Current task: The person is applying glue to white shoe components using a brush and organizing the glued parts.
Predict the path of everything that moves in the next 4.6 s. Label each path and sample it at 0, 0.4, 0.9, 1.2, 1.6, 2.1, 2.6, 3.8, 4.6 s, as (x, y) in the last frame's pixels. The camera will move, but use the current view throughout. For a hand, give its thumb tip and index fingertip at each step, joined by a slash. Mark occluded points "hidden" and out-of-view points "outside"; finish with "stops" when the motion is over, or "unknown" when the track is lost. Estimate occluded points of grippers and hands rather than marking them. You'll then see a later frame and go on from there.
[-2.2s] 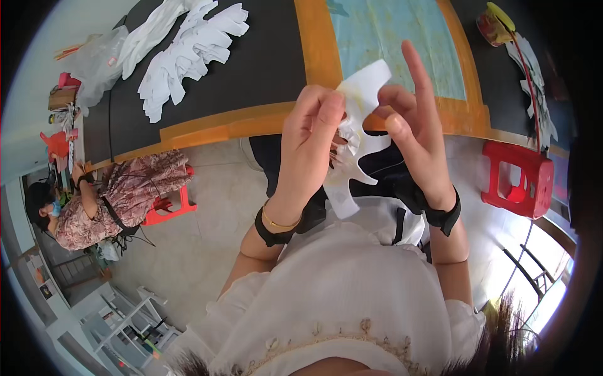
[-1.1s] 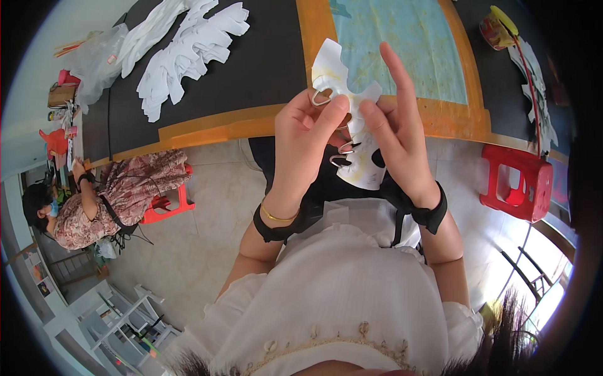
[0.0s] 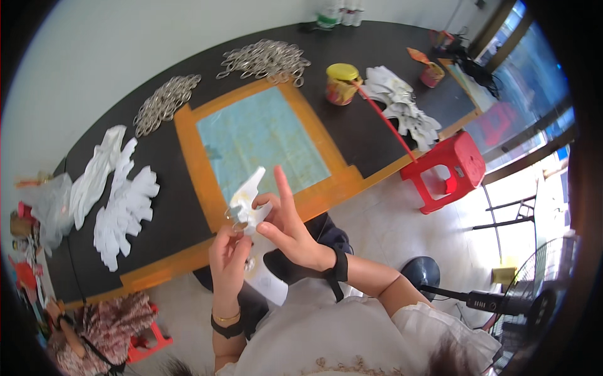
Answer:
white shoe piece with metal rings: (253, 226) (319, 245) (440, 79) (401, 94) hidden hidden hidden hidden hidden
white notched shoe piece: hidden hidden hidden hidden hidden hidden (120, 209) (281, 179) (281, 179)
red glue brush: (384, 120) (384, 120) (384, 120) (384, 120) (384, 120) (384, 120) (384, 120) (384, 120) (394, 101)
left hand: (246, 239)/(245, 238) (305, 259)/(302, 254) (262, 231)/(265, 220) (232, 230)/(237, 227) (248, 221)/(253, 217) (109, 223)/(110, 216) (126, 212)/(116, 210) (270, 164)/(265, 131) (344, 106)/(345, 67)
right hand: (254, 228)/(268, 171) (319, 252)/(311, 219) (462, 91)/(451, 99) (408, 108)/(410, 102) (395, 108)/(392, 87) (447, 90)/(456, 72) (408, 148)/(396, 133) (366, 159)/(362, 136) (390, 101)/(384, 94)

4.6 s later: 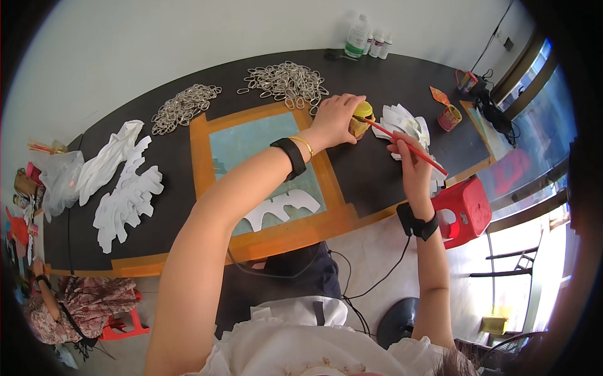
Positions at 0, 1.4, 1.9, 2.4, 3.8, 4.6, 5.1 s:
red glue brush: (403, 143) (413, 121) (415, 123) (417, 138) (449, 116) (485, 93) (312, 200)
left hand: (356, 140)/(363, 100) (360, 137)/(359, 100) (358, 138)/(358, 101) (359, 138)/(359, 101) (358, 138)/(359, 101) (350, 150)/(357, 89) (256, 276)/(257, 263)
right hand: (401, 142)/(396, 133) (411, 115)/(404, 114) (428, 117)/(418, 122) (427, 133)/(418, 135) (461, 138)/(453, 122) (502, 135)/(495, 106) (384, 230)/(370, 211)

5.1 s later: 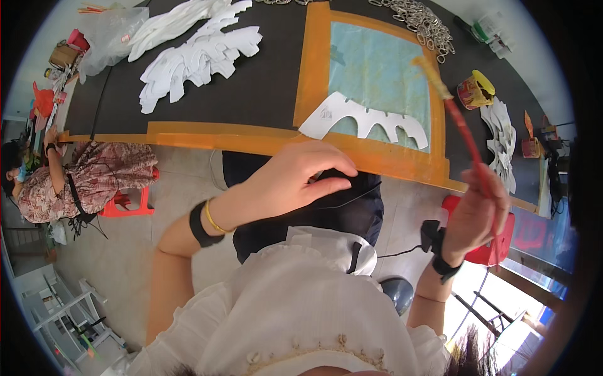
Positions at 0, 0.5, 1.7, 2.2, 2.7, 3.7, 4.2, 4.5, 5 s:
white notched shoe piece: (367, 117) (374, 126) stops
red glue brush: (465, 136) (392, 149) (400, 143) (405, 144) (408, 148) (386, 152) (394, 162) (374, 171) (366, 182)
left hand: (346, 188)/(355, 173) (333, 144)/(336, 125) (332, 142)/(332, 130) stops
right hand: (490, 203)/(488, 178) (403, 165)/(398, 156) (423, 147)/(408, 144) (429, 146)/(414, 144) (430, 151)/(417, 149) (396, 160)/(389, 154) (407, 172)/(401, 167) (382, 189)/(379, 178) (360, 204)/(358, 193)

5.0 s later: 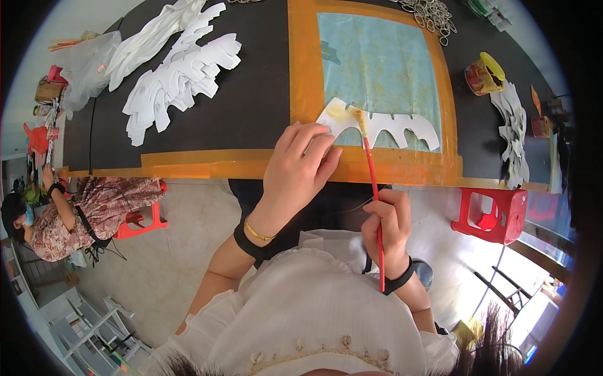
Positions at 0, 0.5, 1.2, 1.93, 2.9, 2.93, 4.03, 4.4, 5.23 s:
red glue brush: (375, 192) (384, 191) (357, 192) (381, 199) (401, 197) (405, 195) (420, 185) (397, 200) (425, 188)
left hand: (333, 150)/(330, 141) (332, 149)/(331, 140) (333, 150)/(328, 144) (337, 156)/(343, 133) (355, 159)/(362, 144) (357, 159)/(364, 145) unknown
right hand: (371, 214)/(368, 206) (383, 210)/(379, 203) (358, 212)/(351, 199) (376, 219)/(373, 208) (405, 211)/(399, 208) (409, 209)/(402, 207) (429, 191)/(418, 192) (402, 210)/(400, 204) (430, 197)/(422, 190)

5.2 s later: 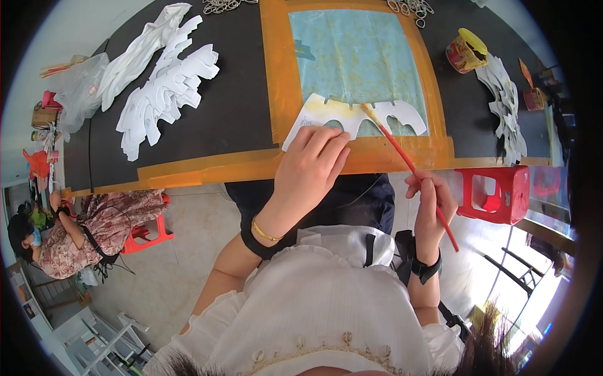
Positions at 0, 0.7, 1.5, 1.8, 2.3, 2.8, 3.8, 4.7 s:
red glue brush: (416, 174) (415, 170) (420, 175) (440, 174) (528, 127) (526, 94) (507, 102) (558, 138)
right hand: (422, 182)/(413, 176) (428, 172)/(416, 168) (430, 185)/(422, 183) (454, 182)/(442, 178) (542, 148)/(535, 134) (529, 92)/(523, 85) (520, 113)/(511, 106) (551, 165)/(558, 146)

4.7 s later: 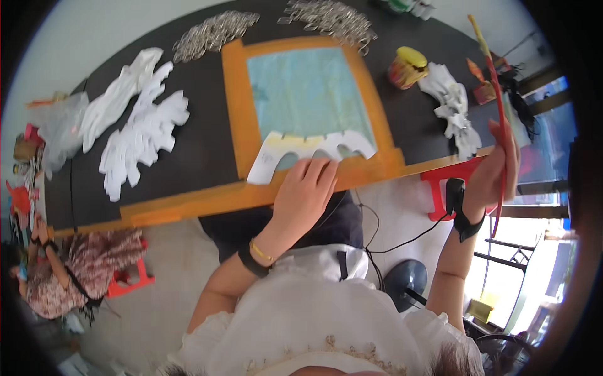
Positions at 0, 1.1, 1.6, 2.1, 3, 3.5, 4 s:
red glue brush: (500, 118) (394, 181) (397, 181) (389, 186) (378, 179) (377, 174) (373, 175)
right hand: (498, 144)/(502, 125) (402, 179)/(390, 175) (406, 182)/(395, 177) (397, 188)/(387, 182) (389, 180)/(376, 177) (388, 175)/(375, 171) (382, 174)/(370, 172)

